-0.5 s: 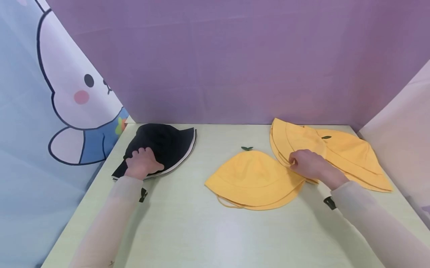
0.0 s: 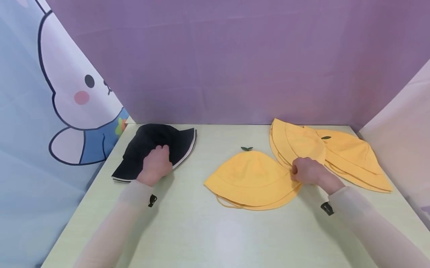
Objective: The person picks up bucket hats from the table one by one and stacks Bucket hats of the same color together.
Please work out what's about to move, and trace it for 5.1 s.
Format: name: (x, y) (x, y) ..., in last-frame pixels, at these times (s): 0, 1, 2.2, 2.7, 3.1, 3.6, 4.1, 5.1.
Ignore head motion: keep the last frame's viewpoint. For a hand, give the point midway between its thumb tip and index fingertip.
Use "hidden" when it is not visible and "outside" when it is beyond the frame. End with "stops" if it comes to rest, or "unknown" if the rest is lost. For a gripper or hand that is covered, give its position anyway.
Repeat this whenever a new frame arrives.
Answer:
yellow bucket hat: (253, 179) (247, 181) (228, 176) (233, 179) stops
yellow bucket hat: (299, 146) (299, 146) (299, 146) (298, 150) (296, 154) (293, 160) stops
left hand: (165, 157) (205, 177) (186, 174) (186, 174) (186, 175) (191, 169) (222, 155) (254, 145)
right hand: (293, 177) (291, 177) (312, 170) (320, 174) unknown

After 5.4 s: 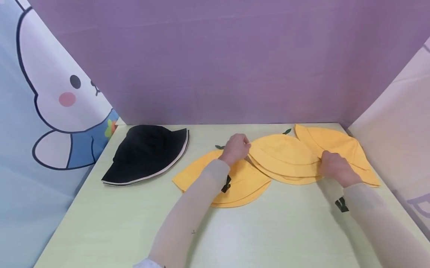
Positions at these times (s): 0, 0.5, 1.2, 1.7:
yellow bucket hat: (284, 158) (277, 155) (246, 158) (223, 164)
left hand: (249, 145) (238, 143) (201, 152) (179, 161)
right hand: (322, 164) (316, 159) (286, 158) (266, 162)

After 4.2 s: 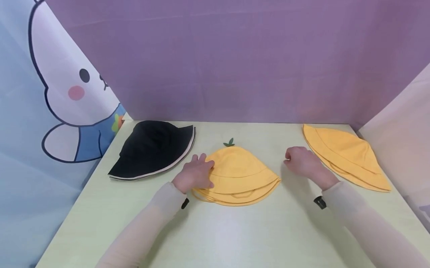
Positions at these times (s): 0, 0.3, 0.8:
right hand: (284, 160) (301, 151) (310, 145)

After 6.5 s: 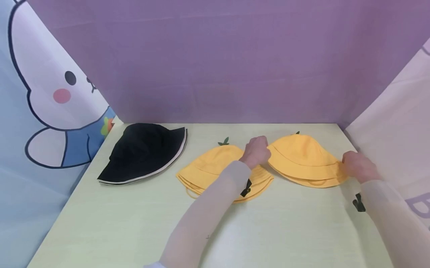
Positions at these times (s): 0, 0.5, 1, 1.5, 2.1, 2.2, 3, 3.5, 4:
yellow bucket hat: (305, 160) (300, 159) (282, 156) (251, 156) (230, 163) (229, 165) (228, 168) (227, 169) hidden
left hand: (265, 151) (256, 150) (238, 147) (204, 150) (180, 159) (179, 161) (182, 171) (196, 167) unknown

